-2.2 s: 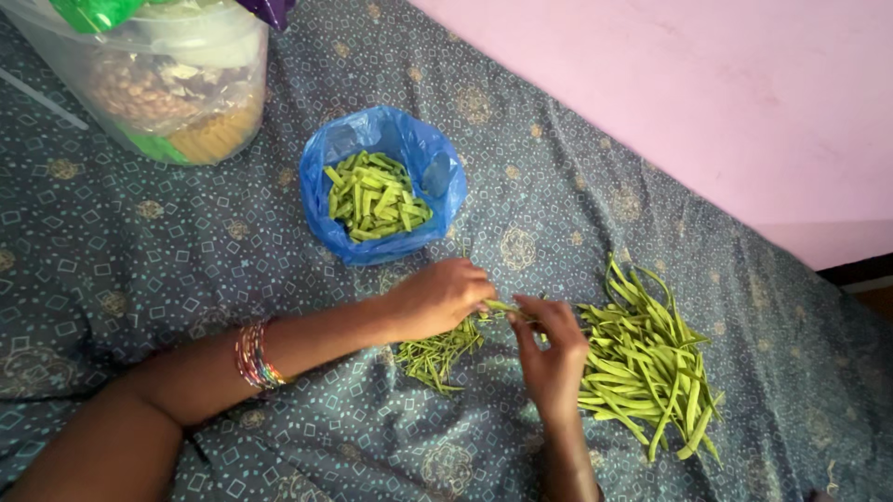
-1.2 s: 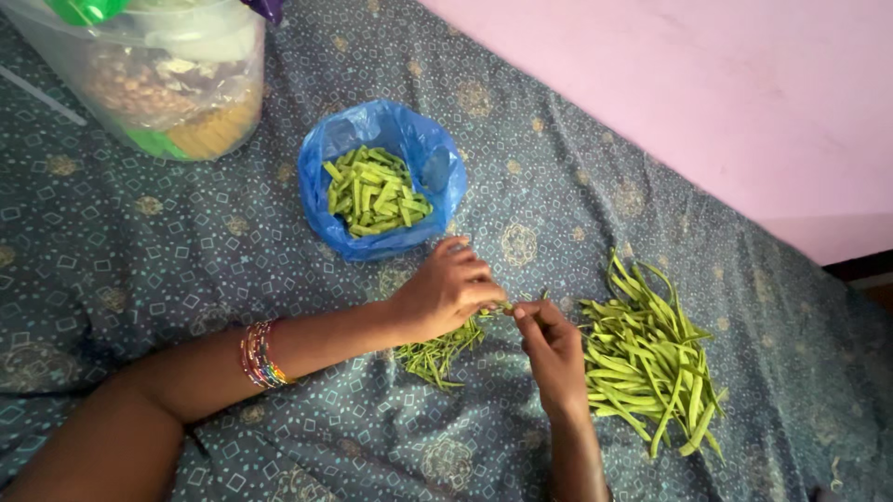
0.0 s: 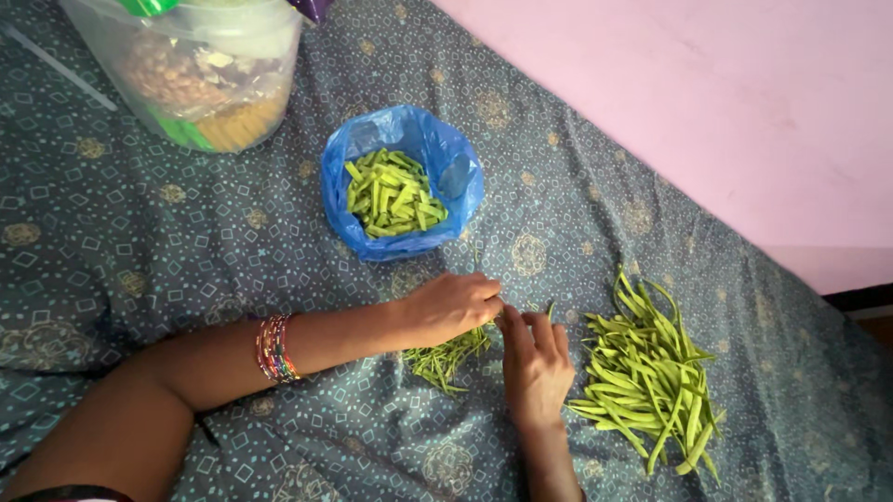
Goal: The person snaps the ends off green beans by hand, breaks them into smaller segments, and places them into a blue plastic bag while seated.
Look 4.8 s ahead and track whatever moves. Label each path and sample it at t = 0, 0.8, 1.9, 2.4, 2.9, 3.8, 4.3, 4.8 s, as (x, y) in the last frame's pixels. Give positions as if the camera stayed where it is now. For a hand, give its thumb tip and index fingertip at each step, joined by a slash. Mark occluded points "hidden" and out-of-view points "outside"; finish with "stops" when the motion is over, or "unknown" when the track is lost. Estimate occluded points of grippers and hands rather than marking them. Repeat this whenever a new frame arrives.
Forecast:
green bean: (501, 307) (510, 310) (496, 301) (507, 325) (492, 246) hidden hidden hidden
green bean: (550, 310) (550, 310) (550, 310) (550, 310) (550, 310) (513, 326) (503, 317) (494, 323)
left hand: (480, 316)/(486, 309) (489, 304)/(509, 304) (501, 312)/(509, 303) (493, 320)/(498, 315) (486, 254)/(493, 248) (489, 303)/(497, 300) (479, 314)/(474, 317) (478, 317)/(469, 319)
right hand: (507, 322)/(510, 308) (522, 324)/(512, 320) (514, 320)/(522, 314) (513, 333)/(498, 337) (469, 349)/(483, 329) (525, 343)/(519, 343) (515, 322)/(517, 318) (499, 334)/(496, 324)

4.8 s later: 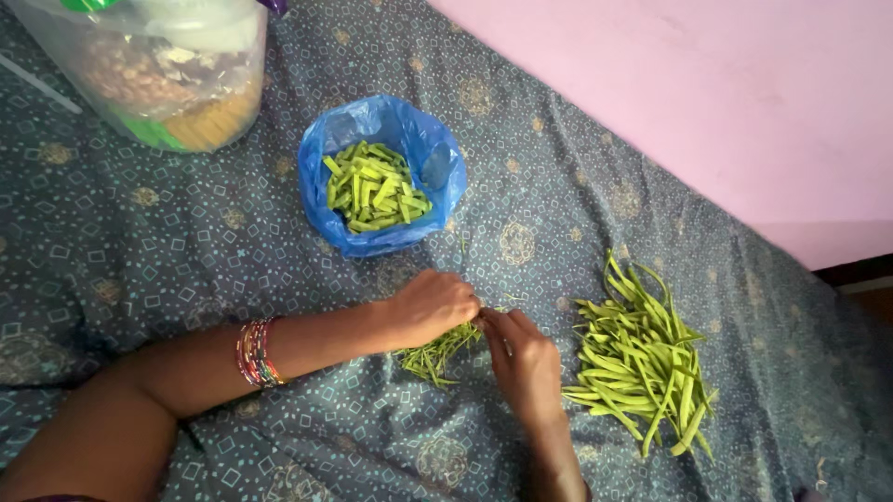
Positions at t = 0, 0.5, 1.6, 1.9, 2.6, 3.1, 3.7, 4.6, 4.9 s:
green bean: hidden hidden hidden hidden (556, 241) (466, 281) (448, 288) (495, 261) (506, 278)
left hand: (467, 308)/(458, 310) (486, 318)/(470, 307) (389, 132)/(392, 103) (484, 238)/(494, 231) (483, 259)/(492, 251) (486, 256)/(488, 258) (483, 254)/(478, 255) (478, 261)/(476, 261) (484, 280)/(479, 283)
right hand: (487, 325)/(485, 314) (495, 322)/(488, 314) (447, 168)/(446, 153) (612, 273)/(609, 261) (548, 276)/(546, 266) (500, 264)/(503, 241) (486, 281)/(487, 273) (518, 264)/(511, 262) (553, 260)/(548, 254)

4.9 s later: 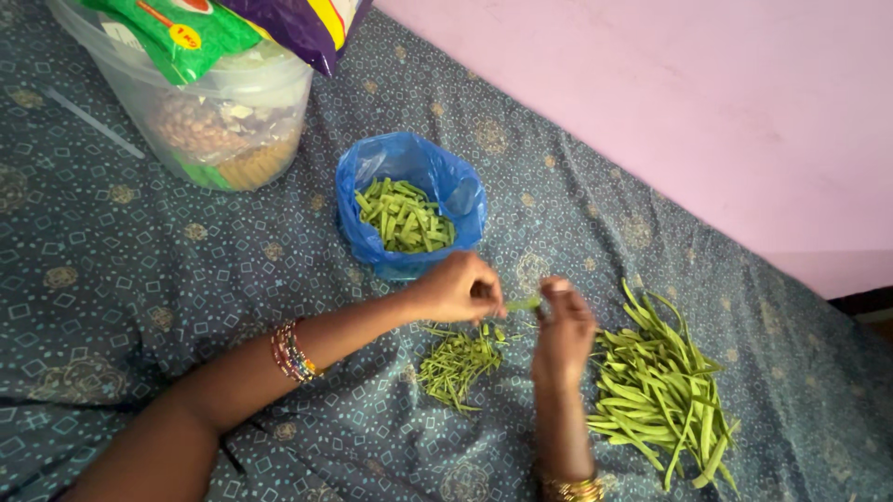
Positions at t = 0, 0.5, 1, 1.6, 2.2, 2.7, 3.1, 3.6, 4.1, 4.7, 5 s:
green bean: (520, 304) (496, 307) (491, 298) hidden hidden hidden hidden hidden hidden hidden hidden
green bean: hidden hidden hidden hidden (506, 271) (477, 279) (477, 291) (512, 312) (482, 285) (535, 259) (535, 258)
left hand: (499, 306)/(495, 309) (494, 312)/(486, 304) (489, 283)/(499, 298) (465, 198)/(463, 199) (497, 273)/(508, 272) (498, 286)/(491, 280) (501, 293)/(495, 293) (540, 299)/(551, 286) (317, 443)/(352, 411) (561, 269)/(566, 241) (529, 279)/(532, 270)
right hand: (566, 287)/(560, 281) (509, 310)/(506, 303) (518, 297)/(516, 275) (596, 285)/(622, 262) (528, 280)/(531, 259) (512, 289)/(514, 287) (497, 307)/(509, 320) (488, 319)/(492, 320) (498, 311)/(500, 302) (514, 286)/(509, 279) (501, 300)/(507, 292)

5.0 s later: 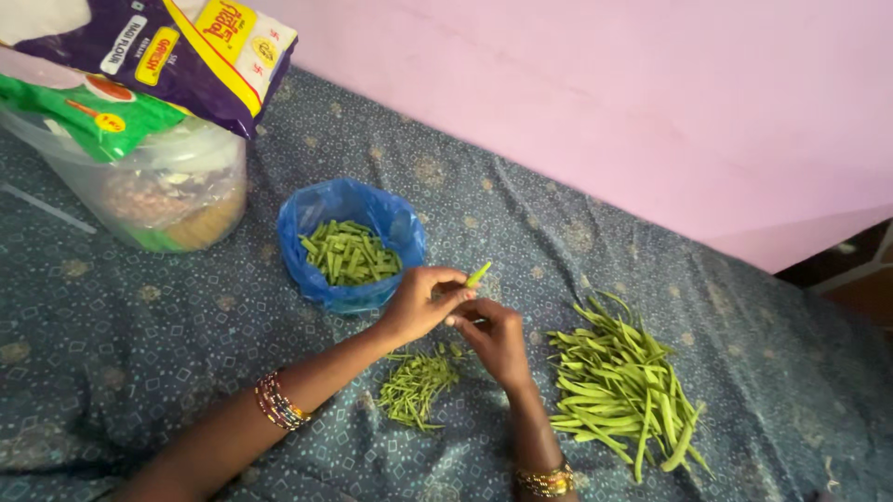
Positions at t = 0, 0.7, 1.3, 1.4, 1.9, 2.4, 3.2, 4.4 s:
green bean: (476, 276) (464, 299) (463, 317) (471, 313) (465, 301) (467, 313) hidden hidden
left hand: (471, 296)/(473, 287) (461, 307)/(463, 301) (465, 326)/(463, 302) (463, 321)/(457, 314) (457, 306)/(453, 308) (452, 324)/(471, 278) (457, 301)/(464, 323) (434, 260)/(460, 270)
right hand: (452, 320)/(457, 312) (479, 309)/(478, 298) (482, 318)/(480, 316) (489, 312)/(489, 313) (474, 304)/(475, 299) (510, 299)/(500, 296) (505, 299)/(498, 293) (482, 329)/(468, 316)

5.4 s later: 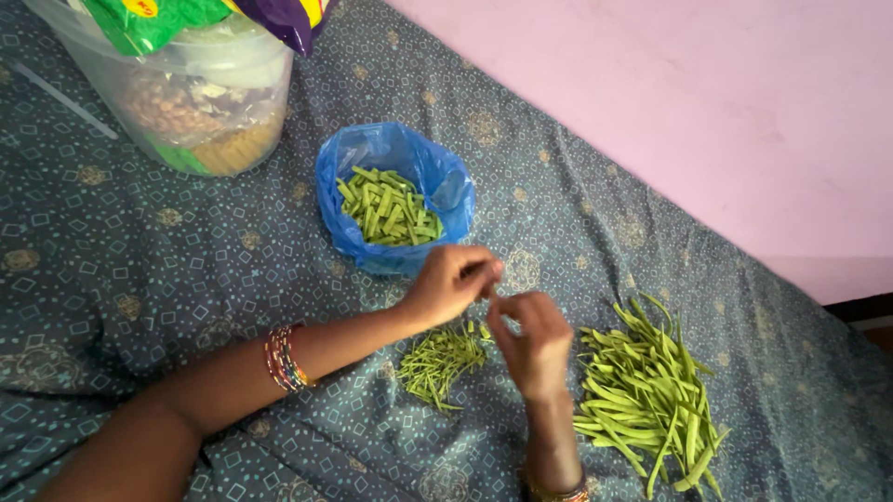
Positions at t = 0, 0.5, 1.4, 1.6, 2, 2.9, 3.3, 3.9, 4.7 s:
green bean: (483, 279) (480, 310) (495, 291) (492, 297) (492, 292) (504, 294) (505, 302) (497, 296) (494, 300)
left hand: (497, 265)/(498, 276) (510, 286)/(506, 277) (495, 295)/(501, 295) (482, 296)/(508, 274) (468, 292)/(477, 288) (484, 292)/(500, 286) (505, 297)/(512, 298) (492, 307)/(514, 274) (471, 302)/(476, 296)
right hand: (493, 299)/(496, 303) (493, 309)/(503, 287) (614, 286)/(611, 288) (545, 294)/(544, 288) (502, 300)/(501, 289) (511, 301)/(507, 296) (513, 307)/(508, 310) (512, 302)/(515, 295) (502, 304)/(500, 295)

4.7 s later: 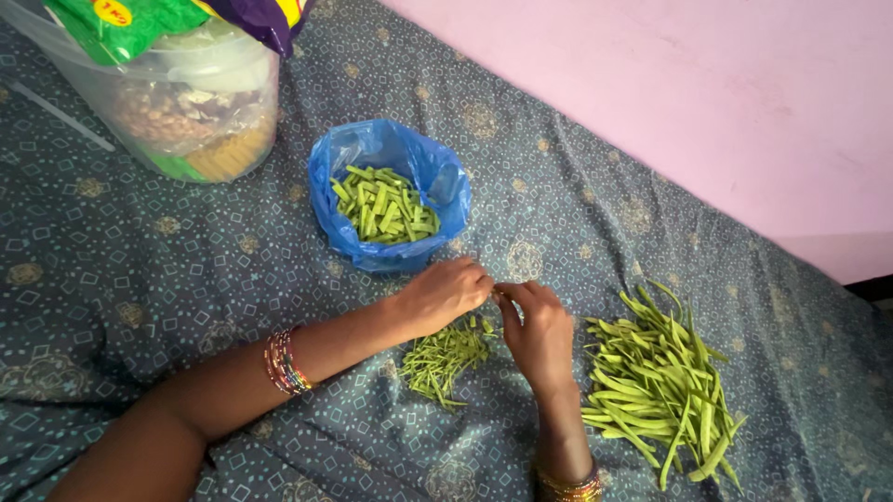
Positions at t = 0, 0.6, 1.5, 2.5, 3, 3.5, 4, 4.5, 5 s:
green bean: (495, 293) (491, 273) (495, 289) hidden hidden hidden hidden hidden hidden
green bean: hidden hidden hidden hidden hidden hidden (484, 231) (497, 281) (495, 276)
left hand: (472, 296)/(477, 289) (494, 277)/(503, 281) (488, 298)/(479, 288) (487, 315)/(491, 310) (493, 304)/(504, 300) (496, 292)/(505, 284) (480, 256)/(498, 250) (499, 285)/(495, 276) (495, 271)/(493, 274)
right hand: (503, 296)/(500, 287) (607, 277)/(603, 268) (504, 292)/(502, 284) (410, 201)/(406, 177) (682, 316)/(691, 293) (624, 321)/(631, 318) (483, 294)/(476, 282) (517, 287)/(516, 277) (506, 285)/(511, 284)

